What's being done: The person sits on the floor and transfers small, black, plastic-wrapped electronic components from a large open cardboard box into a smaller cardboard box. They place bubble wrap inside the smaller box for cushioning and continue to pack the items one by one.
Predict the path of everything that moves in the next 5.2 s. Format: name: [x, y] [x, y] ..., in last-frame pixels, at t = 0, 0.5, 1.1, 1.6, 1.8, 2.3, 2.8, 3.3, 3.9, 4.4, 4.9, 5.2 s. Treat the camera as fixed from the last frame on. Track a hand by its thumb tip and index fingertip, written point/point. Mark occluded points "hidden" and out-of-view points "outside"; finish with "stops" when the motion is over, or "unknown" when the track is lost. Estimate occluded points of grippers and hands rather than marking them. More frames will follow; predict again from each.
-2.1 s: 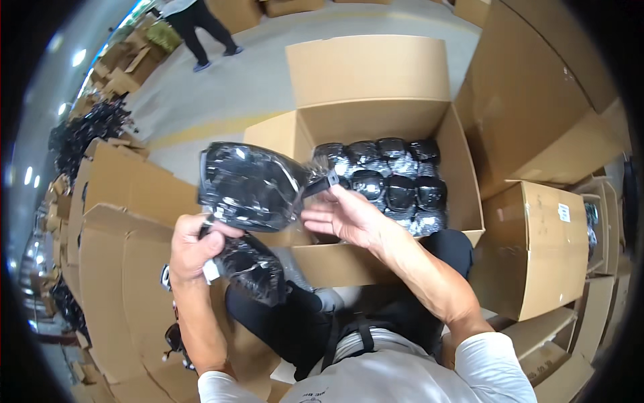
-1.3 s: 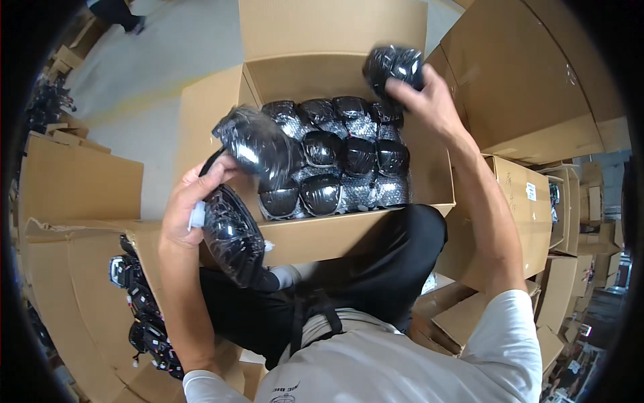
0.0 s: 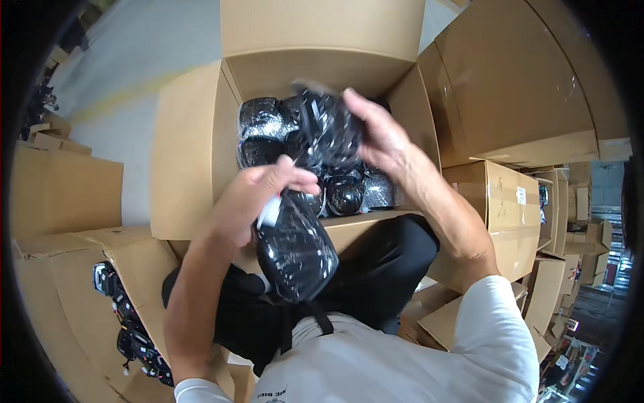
black plastic-wrapped component: [328, 126] [361, 179] [369, 195] [372, 192] stops
black plastic-wrapped component: [295, 248] [276, 239] [261, 197] [148, 347] [135, 364] hidden hidden hidden hidden hidden hidden hidden
bubble wrap sheet: hidden hidden hidden [175, 368] [175, 368] [210, 261] [181, 345] outside [299, 258] [320, 130] [324, 116] [327, 145]
left hand: [287, 158]/[313, 181] [240, 133]/[281, 164] [186, 124]/[234, 136] [99, 358]/[99, 328] [117, 386]/[113, 374] [230, 257]/[220, 258] [148, 321]/[148, 309] [80, 317]/[105, 290] [157, 213]/[109, 162] [165, 66]/[170, 57] [253, 179]/[254, 177] [282, 193]/[272, 188]
right hand: [353, 88]/[325, 97] [380, 157]/[374, 158] [390, 207]/[388, 180] [383, 191]/[386, 177] [383, 187]/[384, 178] [380, 183]/[383, 176] [365, 175]/[364, 161] [147, 334]/[69, 260] [293, 111]/[304, 87] [414, 45]/[411, 46] [398, 155]/[395, 151] [400, 186]/[397, 182]

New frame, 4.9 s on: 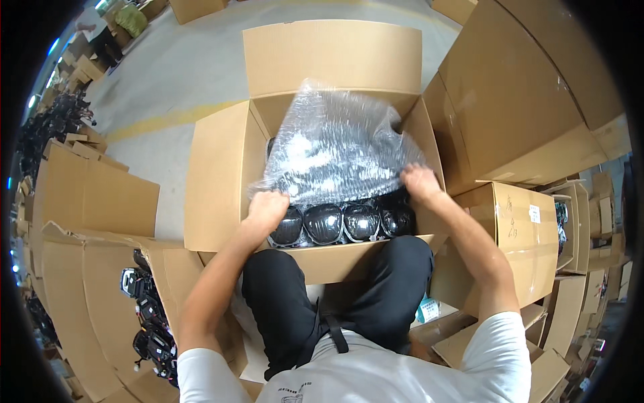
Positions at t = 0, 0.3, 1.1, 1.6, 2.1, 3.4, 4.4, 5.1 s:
bubble wrap sheet: [337, 149] [342, 175] [327, 189] stops
black plastic-wrapped component: hidden hidden hidden hidden hidden [198, 149] [264, 112] [317, 140]
black plastic-wrapped component: hidden hidden [124, 298] [135, 283] [139, 297] [174, 193] [246, 177] [253, 152]
left hand: [277, 204]/[278, 203] [303, 218]/[294, 214] [138, 302]/[138, 305] [153, 273]/[147, 269] [135, 306]/[133, 303] [162, 178]/[163, 158] [223, 166]/[228, 151] [231, 157]/[233, 142]
right hand: [410, 182]/[408, 179] [414, 213]/[412, 209] [405, 202]/[407, 197] [418, 211]/[421, 209] [409, 212]/[412, 209] [303, 142]/[304, 144] [280, 102]/[276, 102] [330, 128]/[337, 135]

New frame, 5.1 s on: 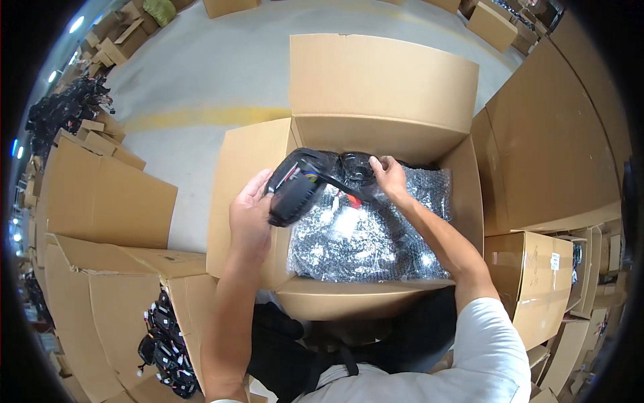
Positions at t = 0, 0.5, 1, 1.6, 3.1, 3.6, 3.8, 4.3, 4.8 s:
black plastic-wrapped component: [299, 186] [342, 209] [397, 165] stops
black plastic-wrapped component: hidden hidden hidden hidden [326, 180] [433, 173] stops
black plastic-wrapped component: hidden hidden hidden hidden [187, 269] [302, 221] [311, 211] [318, 203] [322, 221]
left hand: [273, 189]/[275, 169] [315, 194]/[313, 169] [305, 213]/[296, 184] [155, 294]/[152, 290] [159, 253]/[172, 218] [276, 207]/[281, 187] [281, 202]/[286, 185] [284, 189]/[289, 171] [310, 191]/[319, 182]
right hand: [374, 159]/[378, 165] [381, 197]/[339, 204] [407, 167]/[406, 169] [397, 240]/[398, 227] [353, 232]/[344, 207] [434, 175]/[429, 179] [430, 173]/[426, 182] [417, 171]/[408, 185] [359, 201]/[323, 198]

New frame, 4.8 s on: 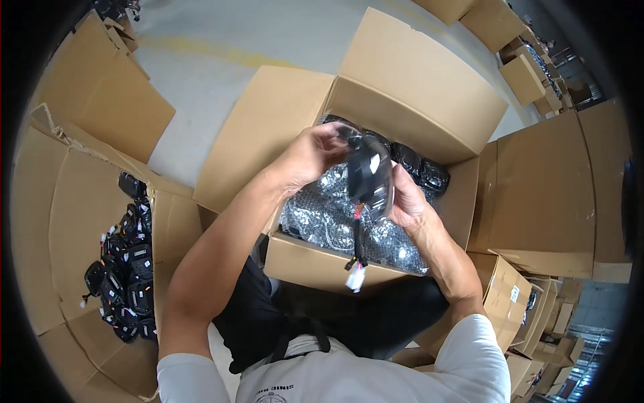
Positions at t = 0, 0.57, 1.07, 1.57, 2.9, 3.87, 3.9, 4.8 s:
black plastic-wrapped component: [367, 171] [331, 167] [325, 173] [319, 179] stops
black plastic-wrapped component: hidden hidden hidden hidden [104, 257] [327, 185] [330, 197] [375, 201]
left hand: [350, 144]/[358, 140] [313, 144]/[314, 135] [316, 142]/[319, 139] [110, 258]/[110, 261] unknown
right hand: [403, 166]/[360, 155] [335, 165]/[354, 161] [334, 170]/[340, 165] [335, 236]/[339, 233] [133, 293]/[106, 206] [404, 156]/[407, 142] [404, 165]/[408, 142] [411, 202]/[404, 202]

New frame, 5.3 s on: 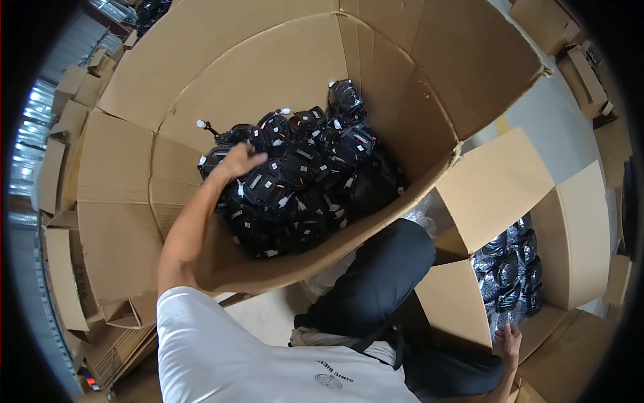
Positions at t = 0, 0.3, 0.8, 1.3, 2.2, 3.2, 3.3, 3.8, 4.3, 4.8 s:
black plastic-wrapped component: hidden hidden hidden hidden [532, 345] [511, 320] stops
black plastic-wrapped component: hidden hidden [314, 169] [297, 142] [532, 283] [538, 285] [536, 284] [464, 261] [467, 261] [470, 262]
left hand: [262, 160]/[254, 152] [279, 189]/[268, 169] [303, 164]/[297, 162] [289, 135]/[289, 132] [553, 265]/[549, 259] [558, 269]/[565, 266] [555, 264]/[564, 254] [547, 242]/[550, 225] [550, 246]/[552, 235] [344, 138]/[348, 124]
right hand: [507, 321]/[501, 325] [500, 330]/[498, 331] [498, 328]/[494, 333] [506, 315]/[507, 311] [558, 327]/[545, 315] [561, 287]/[536, 266] [561, 288]/[546, 265] [485, 257]/[474, 254] [472, 271]/[477, 272] [482, 277]/[477, 291]

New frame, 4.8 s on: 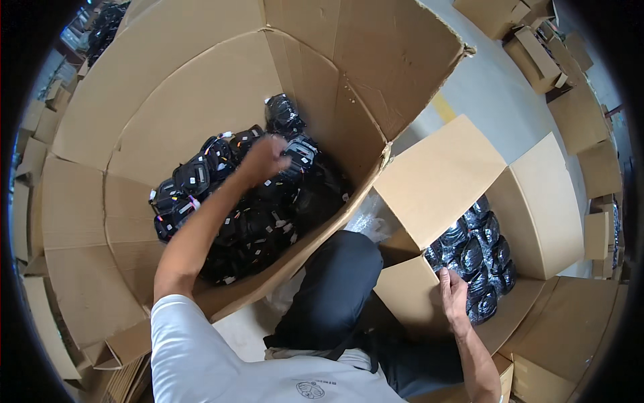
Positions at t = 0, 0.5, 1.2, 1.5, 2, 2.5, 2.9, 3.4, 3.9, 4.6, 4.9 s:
black plastic-wrapped component: hidden hidden [370, 128] [549, 261] [550, 293] [445, 283] [449, 287] [449, 287] [449, 287] hidden hidden
black plastic-wrapped component: hidden hidden [304, 181] [460, 238] [473, 238] [482, 228] [485, 256] [462, 314] [461, 306] hidden hidden
black plastic-wrapped component: hidden hidden hidden hidden hidden hidden hidden hidden hidden [250, 104] [500, 290]
left hand: [286, 156]/[288, 141] [287, 172]/[294, 155] [259, 135]/[302, 89] [510, 192]/[518, 170] [498, 213]/[497, 211] [504, 201]/[502, 198] [513, 241]/[511, 236] [505, 260]/[505, 244] [202, 169]/[194, 175] [212, 127]/[213, 137] [450, 305]/[461, 300]
right hand: [445, 271]/[442, 285] [445, 274]/[443, 283] [420, 259]/[425, 222] [537, 313]/[536, 255] [530, 296]/[539, 279] [453, 277]/[447, 277] [505, 266]/[493, 263] [475, 308]/[465, 305] [462, 312]/[461, 318] [481, 277]/[462, 275] [532, 288]/[509, 268]

